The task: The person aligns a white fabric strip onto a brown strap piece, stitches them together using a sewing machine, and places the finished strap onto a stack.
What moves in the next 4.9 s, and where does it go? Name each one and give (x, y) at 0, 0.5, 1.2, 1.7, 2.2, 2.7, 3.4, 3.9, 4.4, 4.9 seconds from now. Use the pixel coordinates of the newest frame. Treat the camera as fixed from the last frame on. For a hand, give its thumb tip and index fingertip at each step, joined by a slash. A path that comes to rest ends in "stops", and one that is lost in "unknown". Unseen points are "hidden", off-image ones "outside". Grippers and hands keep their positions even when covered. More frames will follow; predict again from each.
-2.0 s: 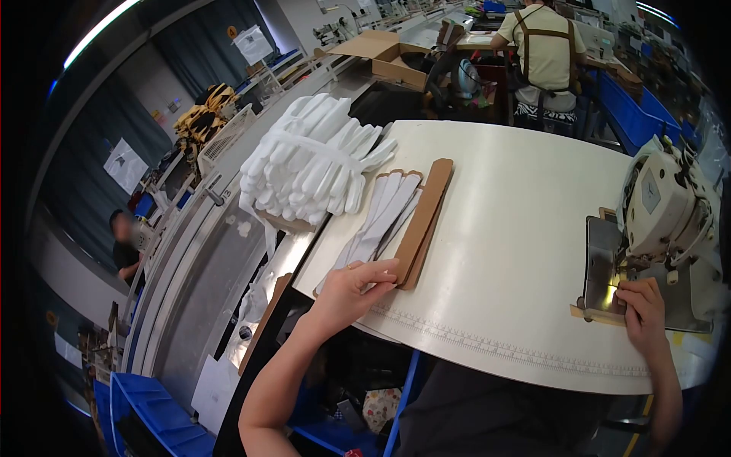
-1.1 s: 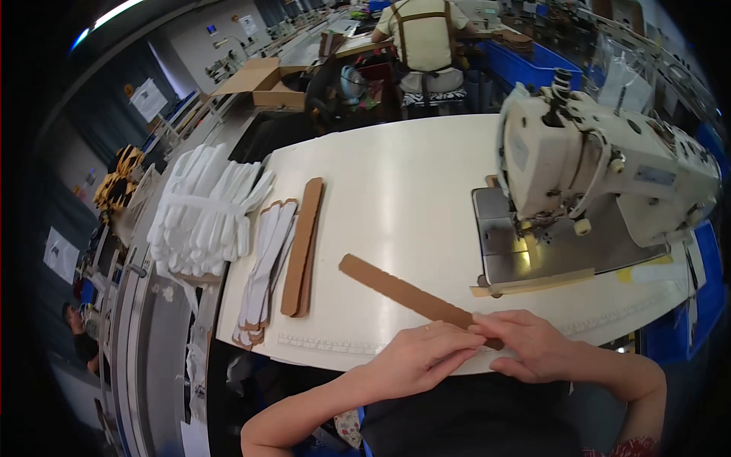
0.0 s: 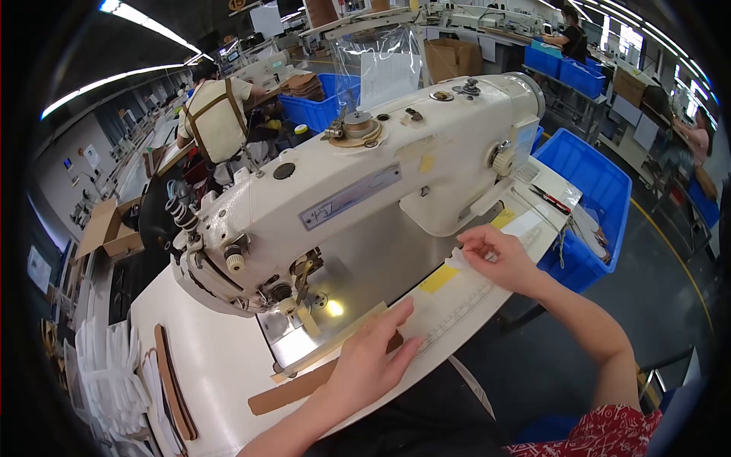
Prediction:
white fabric strip: (509, 231) (513, 230) (550, 242) (565, 218) (594, 174) (526, 298) (347, 404) (363, 414) (363, 406) (341, 379)
left hand: (418, 344)/(409, 300) (454, 275)/(445, 236) (455, 277)/(452, 245) (456, 277)/(452, 247) (454, 278)/(450, 247) (468, 288)/(456, 250) (352, 412)/(351, 406) (321, 437)/(320, 425) (286, 425)/(288, 415) (264, 400)/(255, 386)
right hand: (467, 259)/(459, 241) (477, 246)/(474, 227) (561, 236)/(559, 226) (557, 212)/(553, 205) (605, 173)/(599, 167) (543, 297)/(521, 283) (395, 416)/(360, 356) (365, 421)/(339, 397) (391, 385)/(376, 372) (379, 353)/(368, 337)

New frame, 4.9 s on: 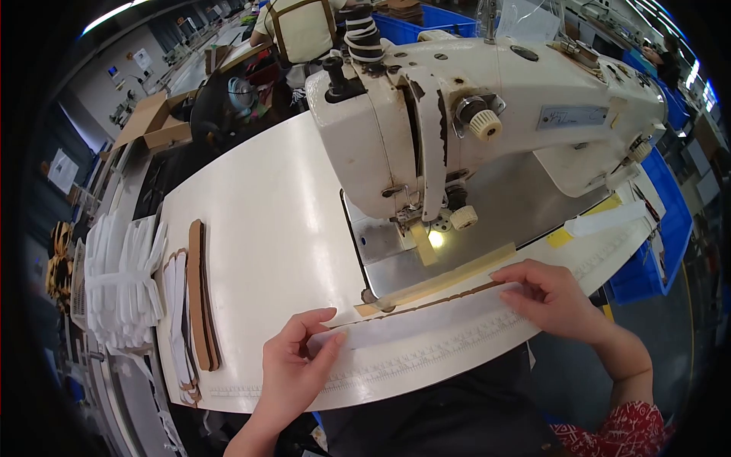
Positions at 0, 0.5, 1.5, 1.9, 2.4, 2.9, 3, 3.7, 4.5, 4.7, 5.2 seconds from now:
brown strap piece: (418, 306) (418, 306) (418, 306) (418, 306) (418, 306) (418, 306) (405, 335) (388, 345) (383, 338) stops
white fabric strip: (420, 321) (421, 321) (421, 319) (423, 317) (426, 316) (412, 318) (404, 321) (380, 351) (375, 347) (376, 343) (376, 341)
left hand: (339, 339)/(331, 317) (343, 335)/(336, 321) (343, 335)/(338, 322) (346, 332)/(340, 319) (345, 332)/(341, 318) (346, 337)/(339, 310) (346, 337)/(339, 311) (322, 314)/(312, 289) (309, 297)/(296, 270) (298, 294)/(287, 274) (328, 327)/(317, 301)
right hand: (504, 301)/(496, 281) (505, 298)/(499, 280) (505, 295)/(498, 276) (505, 295)/(497, 274) (503, 292)/(497, 275) (493, 304)/(483, 283) (461, 330)/(441, 317) (434, 380)/(417, 374) (436, 383)/(409, 371) stops

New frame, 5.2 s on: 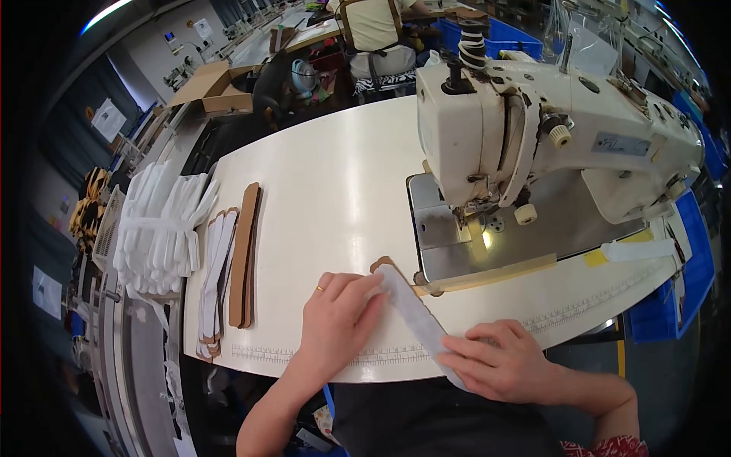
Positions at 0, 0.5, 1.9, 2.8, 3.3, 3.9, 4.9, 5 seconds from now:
brown strap piece: (428, 315) (451, 315) (456, 306) (455, 317) (454, 316) (456, 315) (430, 302) (429, 300)
white fabric strip: (421, 321) (445, 316) (453, 298) (453, 311) (453, 310) (453, 307) (421, 309) (421, 309)
left hand: (377, 301)/(374, 274) (429, 316)/(432, 288) (447, 277)/(448, 232) (453, 290)/(457, 268) (453, 291)/(453, 260) (453, 290)/(459, 254) (434, 255)/(431, 231) (433, 252)/(432, 226)
right hand: (463, 374)/(447, 356) (462, 378)/(457, 364) (487, 260)/(472, 239) (487, 261)/(494, 259) (490, 259)/(502, 259) (483, 260)/(493, 258) (482, 253)/(497, 256) (482, 252)/(497, 257)

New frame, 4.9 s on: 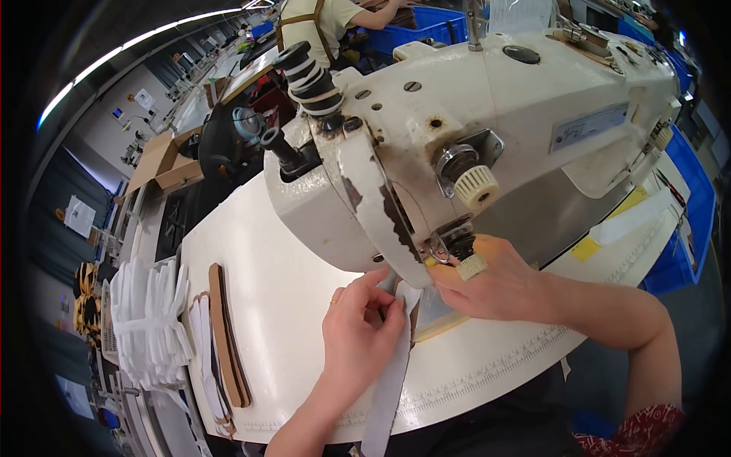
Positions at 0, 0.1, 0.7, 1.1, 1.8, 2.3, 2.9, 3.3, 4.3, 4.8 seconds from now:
brown strap piece: (409, 346) (409, 345) (412, 356) (413, 359) (398, 356) (398, 359) (412, 368) (446, 341) (473, 336) (479, 334)
white fabric strip: (393, 368) (393, 368) (396, 370) (397, 370) (382, 371) (383, 366) (403, 377) (444, 354) (472, 351) (478, 349)
left hand: (394, 306)/(383, 282) (393, 302)/(384, 275) (394, 311)/(393, 288) (400, 318)/(384, 300) (393, 304)/(394, 283) (384, 305)/(386, 281) (383, 327)/(385, 299) (381, 342)/(371, 317) (429, 354)/(424, 347) (426, 348)/(427, 337)
right hand: (447, 290)/(464, 290) (447, 289)/(465, 290) (448, 296)/(444, 292) (452, 295)/(427, 287) (451, 298)/(428, 288) (454, 293)/(431, 287) (431, 431)/(410, 414) (501, 411)/(526, 390) (529, 351)/(524, 332) (532, 352)/(523, 319)

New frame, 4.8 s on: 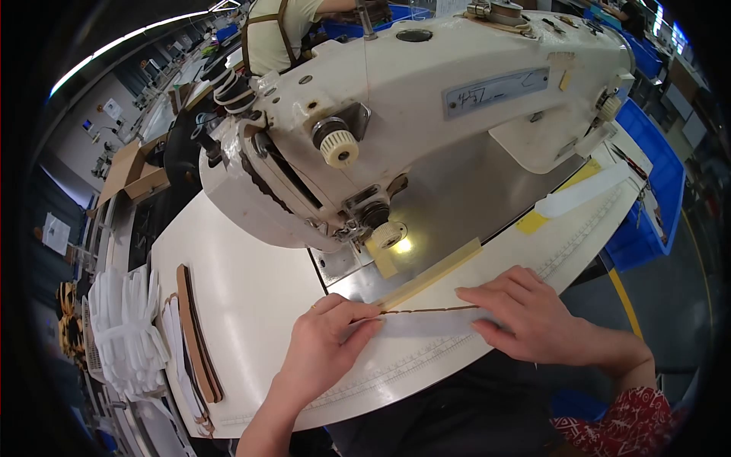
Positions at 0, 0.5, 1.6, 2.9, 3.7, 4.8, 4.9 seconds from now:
brown strap piece: (423, 310) (433, 309) (439, 308) (421, 310) (393, 323) stops
white fabric strip: (423, 324) (429, 322) (435, 322) (422, 324) (386, 331) stops
left hand: (373, 326)/(372, 316) (375, 323)/(372, 317) (377, 321)/(369, 317) (374, 323)/(370, 308) (321, 303)/(304, 278) (374, 303)/(372, 283) (380, 311)/(375, 286)
right hand: (481, 326)/(463, 292) (502, 316)/(485, 286) (513, 313)/(496, 296) (473, 341)/(460, 330) (439, 386)/(425, 370) (412, 394)/(401, 373) (420, 389)/(406, 367)

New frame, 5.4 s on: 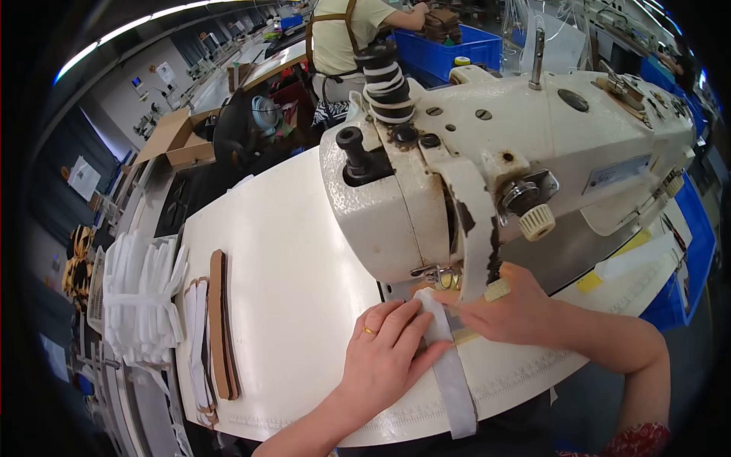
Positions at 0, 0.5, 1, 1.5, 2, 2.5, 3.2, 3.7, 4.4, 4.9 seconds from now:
left hand: (438, 345)/(427, 317) (437, 344)/(436, 316) (432, 336)/(422, 312) (433, 338)/(432, 307) (432, 324)/(427, 294) (427, 316)/(421, 288) (438, 455)/(437, 442) (449, 441)/(454, 437) stops
right hand: (467, 312)/(437, 295) (462, 312)/(446, 293) (465, 310)/(470, 307) (469, 309)/(484, 312) (469, 313)/(460, 304) (471, 318)/(458, 305) (478, 440)/(481, 433) (470, 443)/(481, 442) (467, 447)/(469, 448) (464, 440)/(463, 446)

